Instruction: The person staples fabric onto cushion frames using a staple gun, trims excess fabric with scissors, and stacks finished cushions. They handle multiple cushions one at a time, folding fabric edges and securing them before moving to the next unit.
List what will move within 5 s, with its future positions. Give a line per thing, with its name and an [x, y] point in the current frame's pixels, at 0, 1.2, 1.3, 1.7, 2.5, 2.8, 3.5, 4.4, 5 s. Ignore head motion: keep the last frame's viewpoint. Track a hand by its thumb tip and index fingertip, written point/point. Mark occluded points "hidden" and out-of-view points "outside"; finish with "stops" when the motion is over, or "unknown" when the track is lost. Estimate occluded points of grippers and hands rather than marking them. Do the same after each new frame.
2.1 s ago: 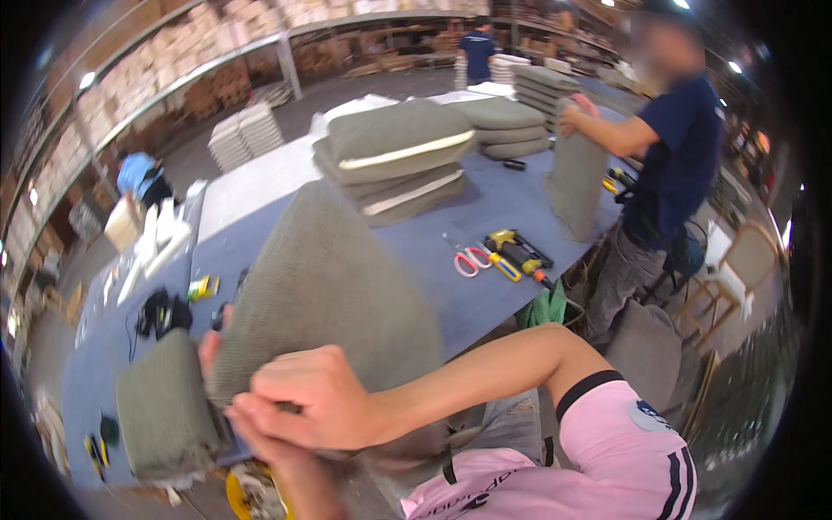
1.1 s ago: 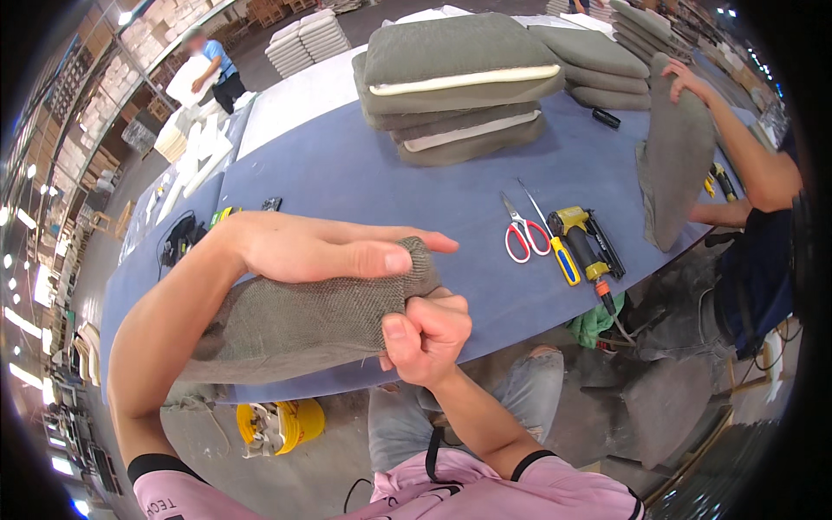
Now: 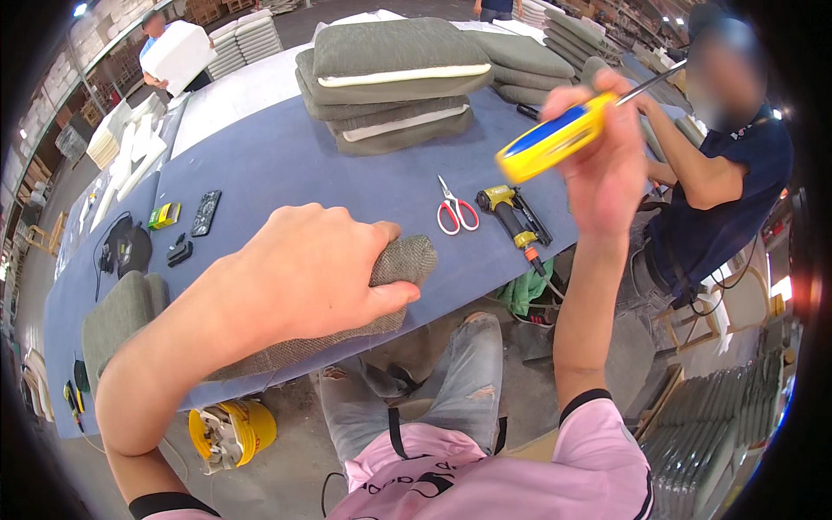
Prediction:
grey-green fabric cushion: [293, 344] [267, 329] [275, 329] [280, 345] [258, 328] [228, 320] [236, 364] [386, 392] [274, 221]
yellow-handled screwdriver: [578, 127] [503, 57] [647, 74] [472, 190] [494, 234] stops
yellow pneumatic staple gun: [512, 216] [512, 216] [512, 216] [512, 216] [531, 228] [461, 352] [463, 390] [535, 209] [527, 212]
left hand: [405, 292]/[377, 239] [403, 268]/[344, 245] [417, 269]/[358, 241] [417, 282]/[426, 204] [391, 246]/[374, 189] [379, 272]/[380, 222] [376, 312]/[375, 278] [470, 390]/[487, 376] [69, 195]/[57, 181]
right hand: [607, 98]/[591, 88] [533, 61]/[493, 16] [571, 85]/[547, 39] [468, 200]/[477, 189] [516, 238]/[516, 211] [408, 371]/[412, 347] [403, 390]/[417, 352] [509, 220]/[519, 207] unknown

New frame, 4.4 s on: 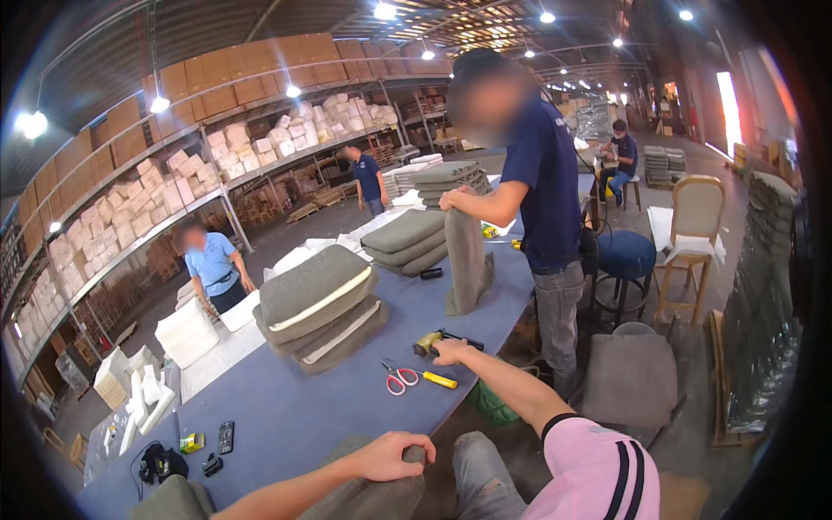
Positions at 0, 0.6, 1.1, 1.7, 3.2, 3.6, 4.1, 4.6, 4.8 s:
grey-green fabric cushion: [358, 491] [260, 415] [310, 428] [338, 460] [334, 441] [337, 449] [338, 455] [335, 447] [329, 447]
yellow pneumatic staple gun: [445, 344] [435, 351] [435, 351] [435, 351] [442, 343] [422, 449] [386, 508] [387, 510] [387, 482]
left hand: [418, 472]/[431, 460] [134, 392]/[121, 383] [262, 470]/[252, 463] outside [377, 495]/[366, 503] [368, 492]/[357, 505] [367, 491]/[356, 504] [369, 495]/[359, 505] [347, 503]/[337, 512]
right hand: [432, 364]/[437, 351] [647, 409]/[564, 346] [509, 512]/[386, 494] [453, 486]/[447, 488] [444, 358]/[439, 334] [427, 464]/[424, 455] outside/[392, 511] outside/[399, 512] [404, 496]/[401, 480]

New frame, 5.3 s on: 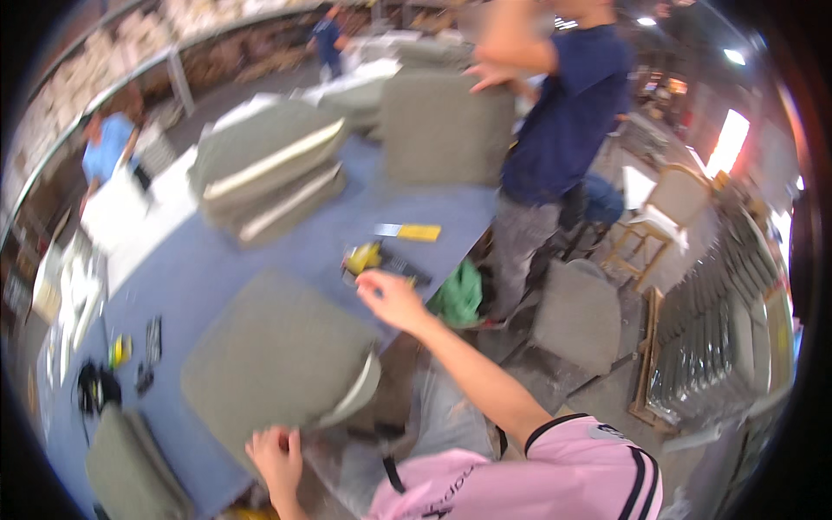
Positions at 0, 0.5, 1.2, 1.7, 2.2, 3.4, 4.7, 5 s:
grey-green fabric cushion: [276, 361] [278, 362] [261, 359] [274, 358] [276, 360] [281, 343] [284, 354] [284, 353]
yellow pneumatic staple gun: [383, 265] [380, 273] [380, 273] [395, 263] [397, 375] [372, 386] [409, 372] [399, 370]
left hand: [296, 432]/[289, 441] [354, 389]/[342, 383] [349, 386]/[341, 384] [363, 364]/[347, 372] [358, 362]/[343, 373] [353, 365]/[336, 375] [371, 348]/[357, 349] [373, 347]/[360, 349]
right hand: [365, 294]/[365, 286] [368, 388]/[380, 402] [350, 371]/[360, 384] [397, 285]/[392, 249] [405, 398]/[407, 381] [382, 409]/[382, 386] [415, 397]/[412, 369] [408, 398]/[402, 376]

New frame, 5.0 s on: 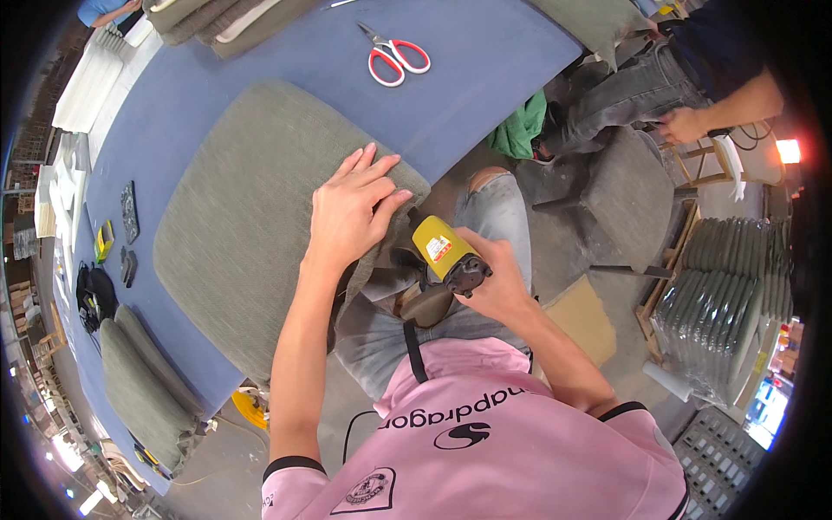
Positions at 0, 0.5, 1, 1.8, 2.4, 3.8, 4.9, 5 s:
grey-green fabric cushion: [266, 214] [269, 211] [260, 216] [261, 220] [272, 241] [275, 239] [268, 220] [268, 226]
yellow pneumatic staple gun: [447, 252] [446, 250] [461, 248] [450, 243] [445, 234] [439, 250] [445, 256] [443, 245]
left hand: [403, 194]/[382, 196] [409, 200]/[386, 200] [402, 217]/[370, 213] [398, 212]/[371, 211] [395, 209]/[363, 210] [382, 220]/[351, 222] [379, 211]/[349, 211] [369, 218]/[338, 217]
right hand: [448, 278]/[442, 243] [450, 278]/[447, 243] [452, 275]/[456, 238] [441, 262]/[446, 245] [438, 258]/[443, 248] [435, 271]/[438, 249] stops

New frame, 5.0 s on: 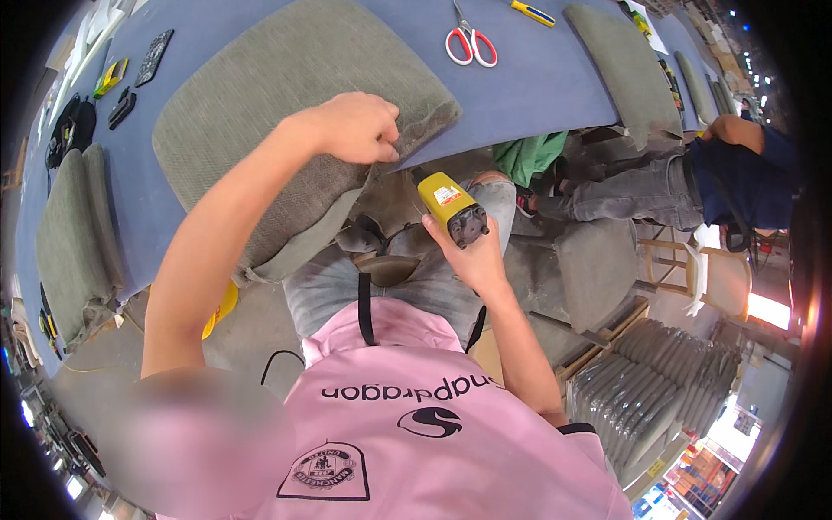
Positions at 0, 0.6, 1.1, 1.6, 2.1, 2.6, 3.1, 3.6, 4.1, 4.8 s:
grey-green fabric cushion: [296, 117] [298, 116] [299, 121] [291, 123] [290, 134] [290, 126] [286, 127] [285, 127] [283, 114] [296, 102]
yellow pneumatic staple gun: [450, 205] [429, 190] [431, 208] [433, 202] [427, 208] [421, 213] [420, 207] [415, 225] [405, 225] [407, 224]
left hand: [391, 156]/[363, 142] [398, 149]/[369, 146] [385, 160]/[352, 146] [385, 162]/[355, 157] [378, 168]/[348, 163] [367, 170]/[335, 161] [372, 170]/[347, 167] [356, 181]/[332, 169] [346, 180]/[326, 173] [370, 153]/[345, 153]
right hand: [424, 228]/[437, 204] [414, 221]/[424, 196] [412, 236]/[425, 202] [410, 221]/[419, 209] [403, 232]/[413, 215] [399, 238]/[408, 214] [395, 237]/[405, 219] [393, 253]/[407, 220] stops

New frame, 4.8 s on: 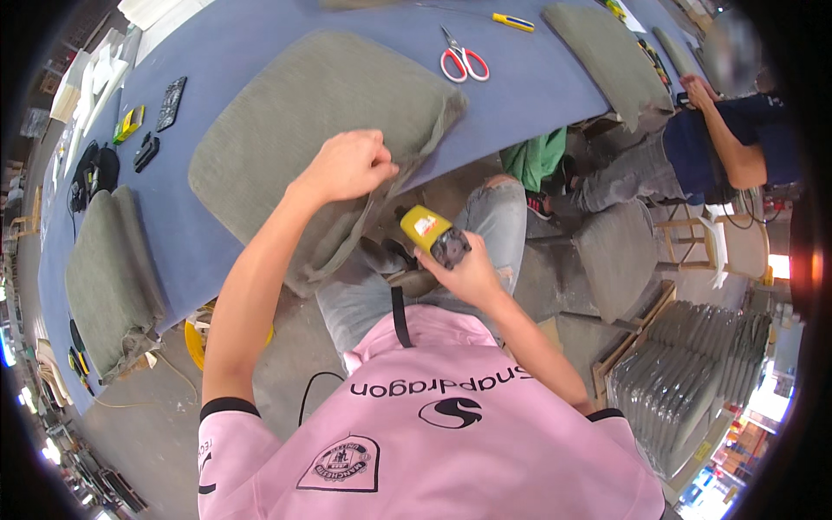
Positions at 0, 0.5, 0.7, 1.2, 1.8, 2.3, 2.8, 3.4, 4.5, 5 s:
yellow pneumatic staple gun: [432, 234] [425, 234] [429, 234] [423, 229] [519, 225] stops
left hand: [391, 175]/[368, 178] [378, 202]/[349, 194] [377, 202]/[348, 194] [378, 198]/[353, 197] outside/[342, 493] outside/[325, 508] outside outside [353, 303]/[412, 316] [442, 231]/[418, 149]
right hand: [417, 261]/[426, 234] [422, 263]/[429, 218] [427, 260]/[429, 220] [422, 250]/[430, 218] [519, 204]/[507, 207] [525, 205]/[513, 209] stops

